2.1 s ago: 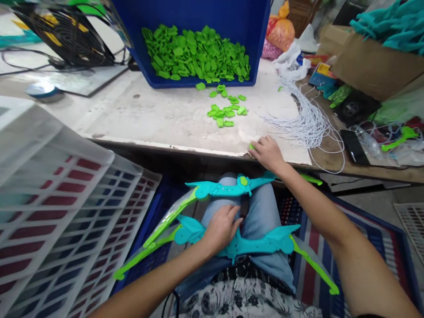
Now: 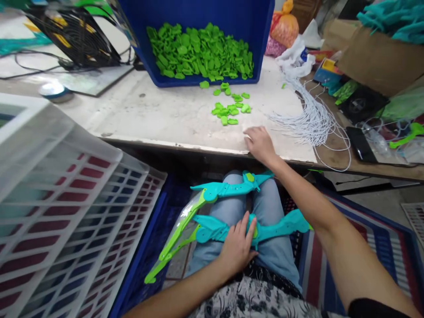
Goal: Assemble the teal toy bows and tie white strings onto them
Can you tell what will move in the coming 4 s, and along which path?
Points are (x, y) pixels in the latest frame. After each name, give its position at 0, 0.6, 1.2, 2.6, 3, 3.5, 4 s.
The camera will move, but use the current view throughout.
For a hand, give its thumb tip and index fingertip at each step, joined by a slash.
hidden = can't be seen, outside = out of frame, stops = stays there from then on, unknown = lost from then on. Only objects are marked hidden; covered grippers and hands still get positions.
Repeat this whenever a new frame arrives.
teal toy bow with green limbs: (243, 185) (243, 185) (243, 185) (244, 175) (243, 180) (247, 197) (245, 198)
teal toy bow with green limbs: (249, 231) (253, 234) (255, 233) (258, 236) (253, 233) (246, 237) (247, 236)
small green plastic cap: hidden (257, 137) (256, 209) (257, 246) (255, 228) (246, 233) (247, 234)
left hand: (254, 253)/(256, 219) (255, 233)/(249, 232) (256, 228)/(251, 230) (260, 245)/(253, 234) (249, 243)/(266, 238) (239, 244)/(253, 233) (254, 204)/(254, 190)
right hand: (246, 138)/(241, 135) (260, 136)/(261, 137) (260, 213)/(253, 207) (245, 173)/(239, 168) (228, 183)/(222, 174) (233, 195)/(235, 184) (332, 172)/(327, 172)

